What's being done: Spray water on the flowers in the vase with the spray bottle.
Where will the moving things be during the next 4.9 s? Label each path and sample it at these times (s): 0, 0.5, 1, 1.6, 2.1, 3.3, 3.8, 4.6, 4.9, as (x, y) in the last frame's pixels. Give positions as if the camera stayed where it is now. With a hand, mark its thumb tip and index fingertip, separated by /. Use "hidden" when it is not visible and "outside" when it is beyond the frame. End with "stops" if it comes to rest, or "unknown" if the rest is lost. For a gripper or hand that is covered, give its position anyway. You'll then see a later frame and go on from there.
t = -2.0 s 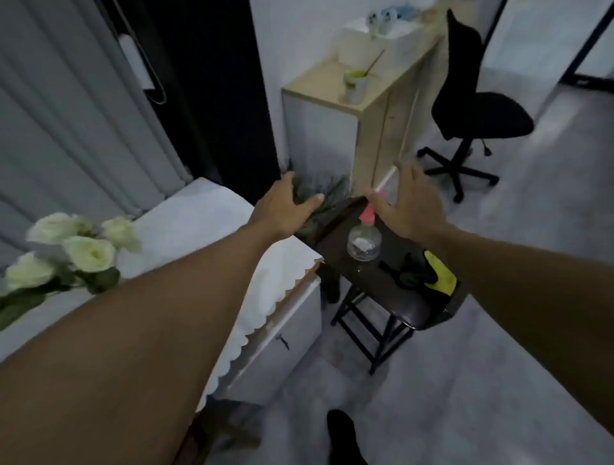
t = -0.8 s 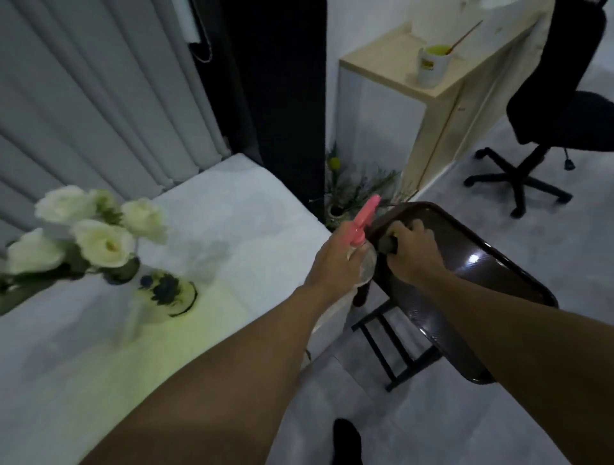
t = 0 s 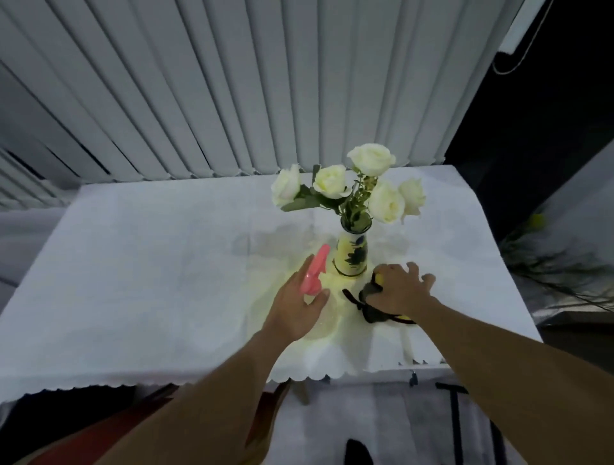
clear spray bottle with pink nozzle: (315, 299) (319, 297) (310, 298) (308, 304) (305, 306) (309, 306) (293, 281) (259, 281) (259, 281)
blue and white vase of white roses: (352, 244) (352, 245) (349, 244) (342, 244) (342, 245) (338, 245) stops
left hand: (327, 290)/(319, 247) (331, 254)/(333, 263) (334, 245)/(338, 236) (331, 246)/(332, 259) (330, 249)/(332, 254) (332, 249)/(332, 265) (303, 243)/(303, 253) (283, 274)/(240, 301) (328, 273)/(311, 275)
right hand: (372, 296)/(374, 275) (340, 226)/(360, 209) (340, 223)/(348, 206) (331, 224)/(336, 219) (332, 231)/(331, 216) (332, 232)/(336, 231) (321, 223)/(333, 224) (388, 303)/(383, 290) (379, 285)/(372, 262)

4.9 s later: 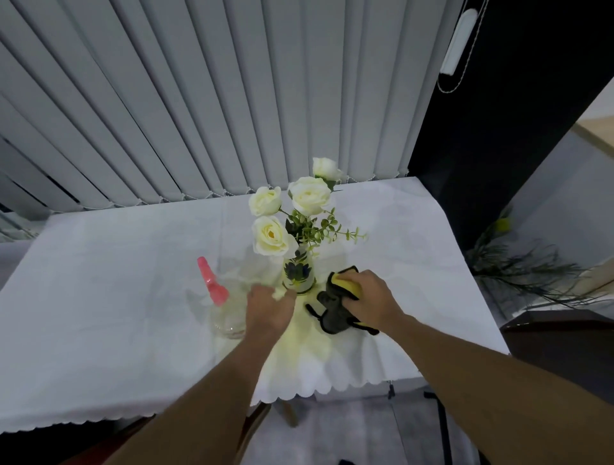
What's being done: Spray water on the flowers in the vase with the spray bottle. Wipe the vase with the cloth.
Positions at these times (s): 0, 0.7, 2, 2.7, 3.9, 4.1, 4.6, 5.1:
yellow and dark gray cloth: (341, 304) (301, 273) (312, 287) (309, 274) (315, 284) (315, 279) (313, 281) (313, 262)
blue and white vase of white roses: (298, 263) (298, 262) (309, 259) stops
left hand: (292, 291)/(276, 293) (299, 246)/(292, 243) (310, 244)/(295, 225) (317, 230)/(304, 225) (312, 245)/(308, 239) (321, 231)/(306, 228) (307, 242)/(303, 231) (323, 229)/(306, 224)
right hand: (345, 299)/(338, 277) (297, 267)/(306, 252) (310, 290)/(322, 279) (303, 263)/(316, 252) (309, 282)/(324, 274) (306, 267)/(319, 261) (307, 279)/(323, 277) (312, 253)/(317, 245)

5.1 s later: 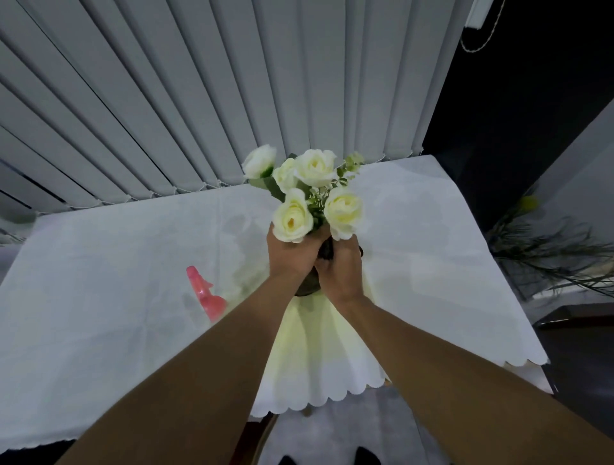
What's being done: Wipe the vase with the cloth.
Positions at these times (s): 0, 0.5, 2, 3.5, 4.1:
yellow and dark gray cloth: (317, 272) (318, 286) (315, 287) (316, 290) (327, 303)
left hand: (327, 226)/(307, 220) (326, 235)/(316, 222) (322, 231)/(306, 227) (320, 229)/(298, 223) (308, 326)/(290, 358)
right hand: (315, 253)/(321, 243) (312, 275)/(329, 269) (307, 278)/(327, 277) (314, 284)/(326, 277) (336, 283)/(343, 283)

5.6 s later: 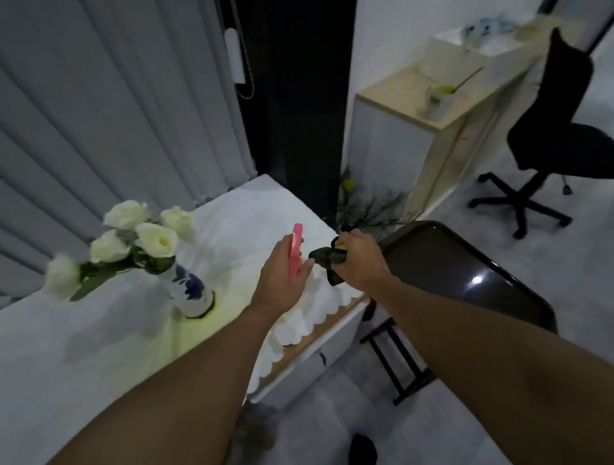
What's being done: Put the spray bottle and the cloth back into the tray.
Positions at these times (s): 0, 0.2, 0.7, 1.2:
clear spray bottle with pink nozzle: (296, 276) (386, 249) (479, 251) (467, 257)
yellow and dark gray cloth: (331, 259) (412, 252) (497, 282) (491, 298)
left hand: (313, 256)/(302, 239) (397, 237)/(386, 213) (490, 243)/(477, 211) (471, 266)/(456, 244)
right hand: (337, 258)/(342, 250) (420, 254)/(425, 248) (495, 291)/(506, 283) (470, 301)/(502, 285)

